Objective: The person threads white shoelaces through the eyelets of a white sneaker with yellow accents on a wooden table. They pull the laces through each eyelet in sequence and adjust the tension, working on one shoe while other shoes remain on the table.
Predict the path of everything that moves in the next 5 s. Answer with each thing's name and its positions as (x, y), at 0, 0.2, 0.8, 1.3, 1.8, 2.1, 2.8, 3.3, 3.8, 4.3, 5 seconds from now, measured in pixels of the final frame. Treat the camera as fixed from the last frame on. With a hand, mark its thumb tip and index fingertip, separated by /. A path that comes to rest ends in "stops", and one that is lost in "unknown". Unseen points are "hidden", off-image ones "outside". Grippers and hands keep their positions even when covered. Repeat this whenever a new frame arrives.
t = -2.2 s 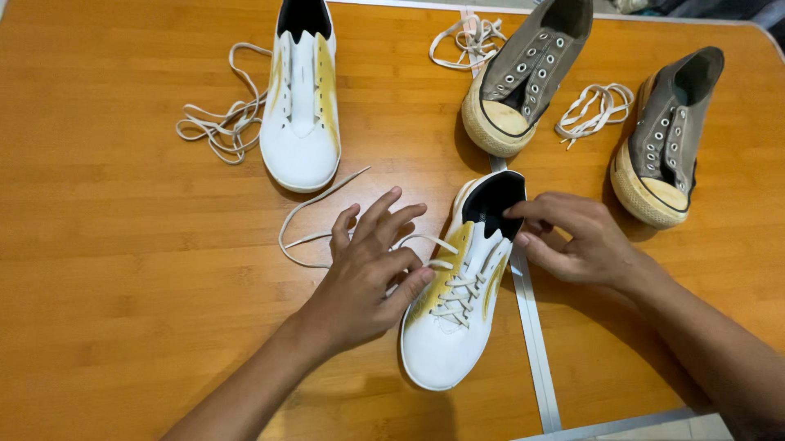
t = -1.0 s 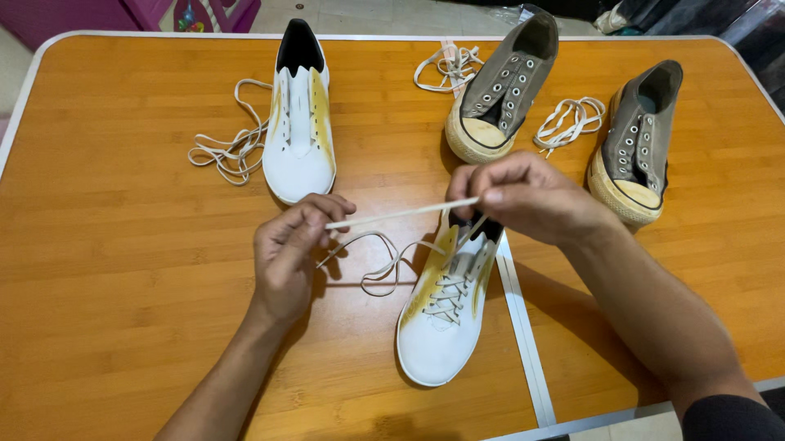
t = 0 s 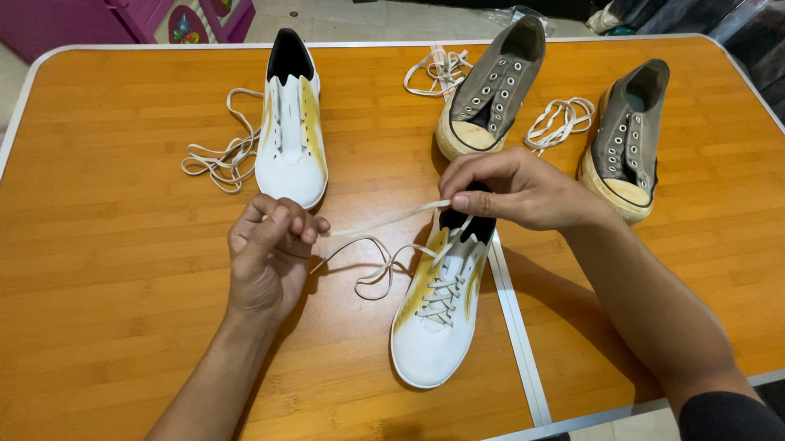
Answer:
white shoelace: (420, 245) (420, 245) (420, 244) (425, 256) (411, 259) (409, 259) (418, 272) (418, 273) (412, 279) (410, 281) (426, 272)
left hand: (284, 214)/(276, 222) (293, 214)/(293, 214) (305, 212)/(310, 191) (395, 270)/(398, 269) (310, 212)/(303, 212) (350, 237)/(343, 237) (438, 295)/(430, 290) (431, 286)/(421, 288) (428, 287)/(423, 288) (429, 283)/(423, 285) (436, 296)/(437, 284)
right hand: (463, 202)/(452, 207) (482, 180)/(470, 186) (494, 256)/(474, 254) (463, 245)/(451, 221) (439, 261)/(428, 248) (435, 248)/(411, 232) (456, 264)/(424, 222) (456, 272)/(420, 246) (452, 274)/(417, 253) (455, 281)/(411, 258) (460, 278)/(426, 253)

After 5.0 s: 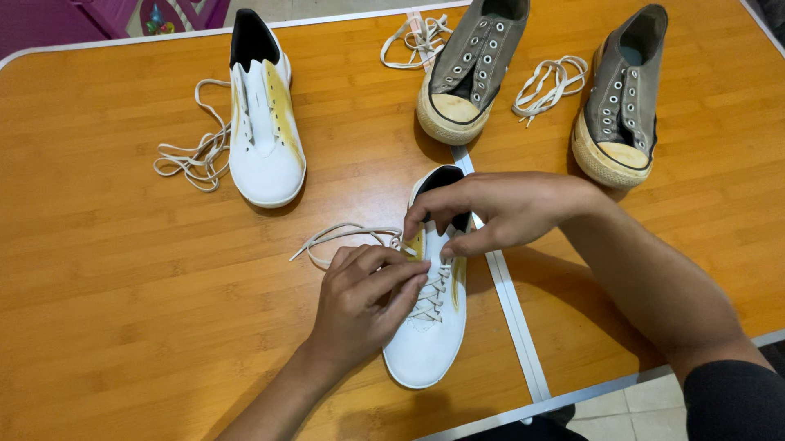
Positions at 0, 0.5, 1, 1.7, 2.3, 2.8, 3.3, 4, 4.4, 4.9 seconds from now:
white shoelace: (411, 257) (415, 269) (420, 270) stops
left hand: (424, 281)/(424, 269) (417, 279)/(412, 265) (412, 279)/(410, 265) (398, 271)/(399, 256) (388, 270)/(392, 254) (386, 270)/(389, 253) (379, 265)/(385, 249) (382, 264)/(386, 249) (383, 265)/(388, 248) (392, 267)/(394, 252)
right hand: (447, 260)/(410, 237) (447, 274)/(452, 258) (470, 259)/(471, 246) (517, 154)/(526, 144) (490, 266)/(471, 239) (462, 255)/(469, 241) (479, 192)/(487, 182) (469, 244)/(436, 220) (456, 252)/(449, 237) (458, 205)/(460, 190)

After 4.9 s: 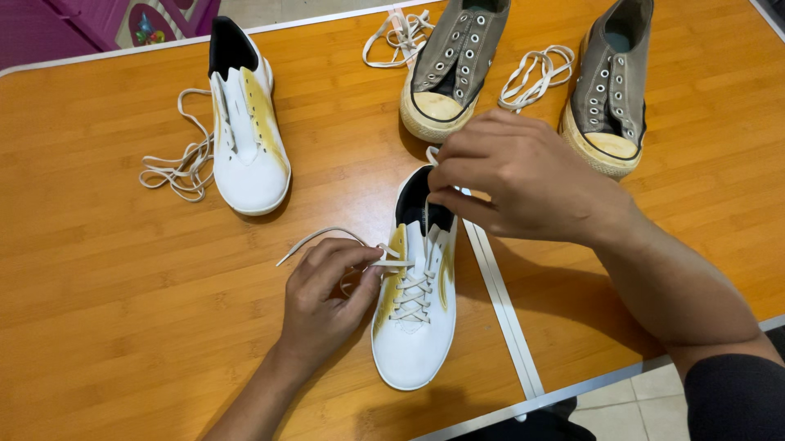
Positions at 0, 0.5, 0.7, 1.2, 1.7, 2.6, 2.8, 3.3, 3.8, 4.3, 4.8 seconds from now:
white shoelace: (408, 265) (419, 266) (418, 267) (417, 267) (400, 269) (377, 259) (370, 263) (376, 274) (377, 280) (373, 255) (386, 271)
left hand: (379, 267)/(380, 253) (391, 274)/(391, 263) (393, 276)/(392, 266) (394, 278)/(393, 268) (387, 289)/(381, 236) (264, 228)/(283, 246) (257, 221)/(274, 236) (345, 273)/(343, 255) (356, 280)/(357, 267) (281, 216)/(285, 205) (382, 277)/(381, 252)
right hand: (439, 202)/(440, 187) (454, 130)/(469, 123) (459, 119)/(475, 120) (444, 145)/(455, 138) (413, 253)/(421, 237) (443, 194)/(443, 177) (430, 222)/(427, 207) (395, 279)/(376, 249) (400, 300)/(400, 292) (415, 277)/(412, 275) (393, 280)/(382, 265)

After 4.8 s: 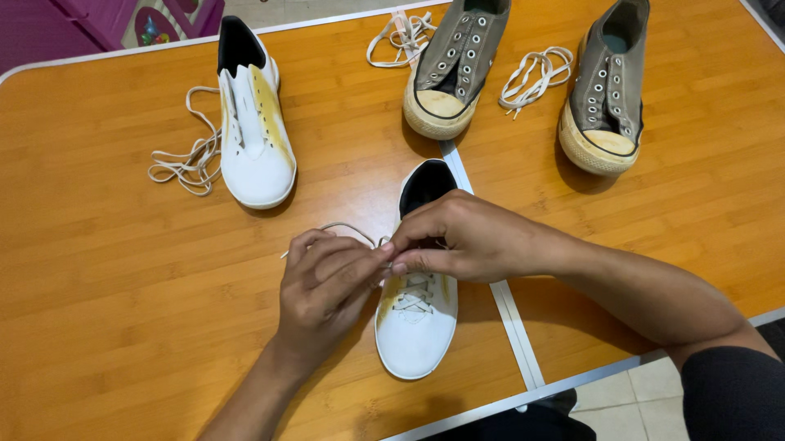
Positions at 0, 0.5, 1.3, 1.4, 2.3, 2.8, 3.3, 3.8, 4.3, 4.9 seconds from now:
white shoelace: (392, 266) (398, 265) (403, 250) (403, 251) (438, 269) (438, 269) (436, 268) (437, 268) (439, 271) (442, 264)
left hand: (389, 272)/(389, 247) (392, 272)/(389, 255) (407, 282)/(404, 268) (410, 281)/(405, 267) (430, 276)/(430, 260) (423, 273)/(429, 254) (427, 269)/(430, 258) (430, 267)/(432, 260) (433, 271)/(436, 262) (436, 267)/(439, 257)
right hand: (399, 274)/(389, 260) (402, 266)/(403, 245) (461, 259)/(428, 235) (460, 258)/(431, 236) (456, 260)/(458, 256) (454, 262)/(454, 253) (464, 256)/(443, 250) (465, 256)/(442, 251) (470, 253)/(447, 250) (459, 257)/(460, 233)

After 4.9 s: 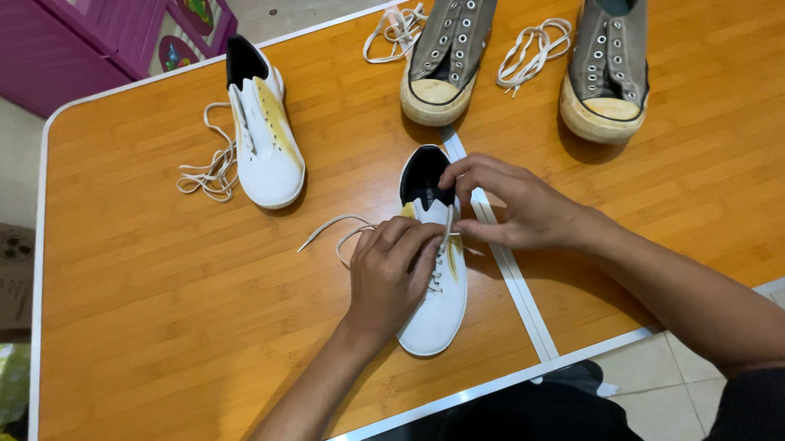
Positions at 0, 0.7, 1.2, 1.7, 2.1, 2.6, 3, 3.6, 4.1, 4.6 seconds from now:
white shoelace: (444, 238) (444, 240) (438, 240) (434, 241) (434, 241) (432, 240) (426, 241) stops
left hand: (438, 241)/(439, 231) (432, 248)/(432, 232) (410, 249)/(414, 232) (409, 248)/(412, 235) (411, 246)/(412, 233) (406, 249)/(414, 235) (402, 250)/(406, 233) (394, 248)/(400, 222) (395, 246)/(396, 221) (393, 245)/(392, 240)
right hand: (461, 231)/(459, 207) (488, 220)/(494, 209) (490, 210)/(493, 195) (466, 245)/(468, 229) (465, 243)/(467, 230) (488, 208)/(497, 198) (494, 206)/(498, 199) (504, 189)/(501, 174) (474, 235)/(481, 226) (495, 224)/(499, 217)

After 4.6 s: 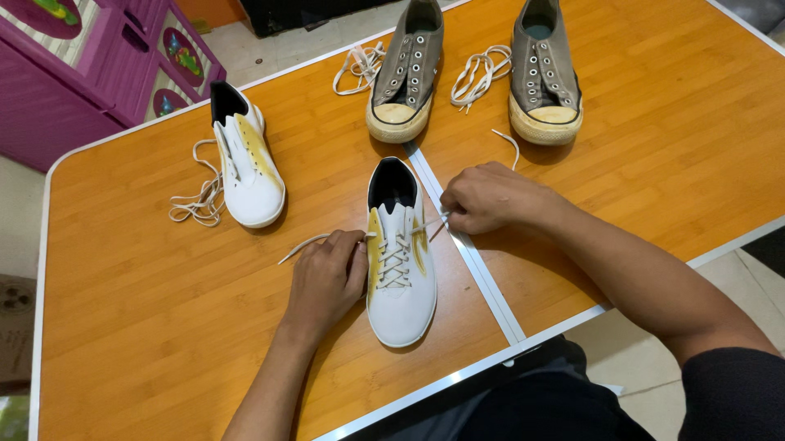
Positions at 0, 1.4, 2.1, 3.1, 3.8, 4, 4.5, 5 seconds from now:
white shoelace: (395, 245) (453, 237) (429, 231) (398, 220) (406, 225) (407, 227) (404, 237) (400, 238)
left hand: (363, 246)/(362, 243) (419, 255)/(421, 228) (414, 212)/(420, 197) (287, 182)/(305, 180) (333, 191)/(344, 195) (397, 211)/(400, 209) (384, 220)/(387, 194) (376, 225)/(382, 209)
right hand: (455, 221)/(460, 215) (484, 172)/(489, 186) (442, 225)/(419, 215) (453, 194)/(454, 209) (455, 167)/(455, 187) (430, 204)/(415, 196) (422, 207)/(414, 207) (419, 226)/(410, 225)

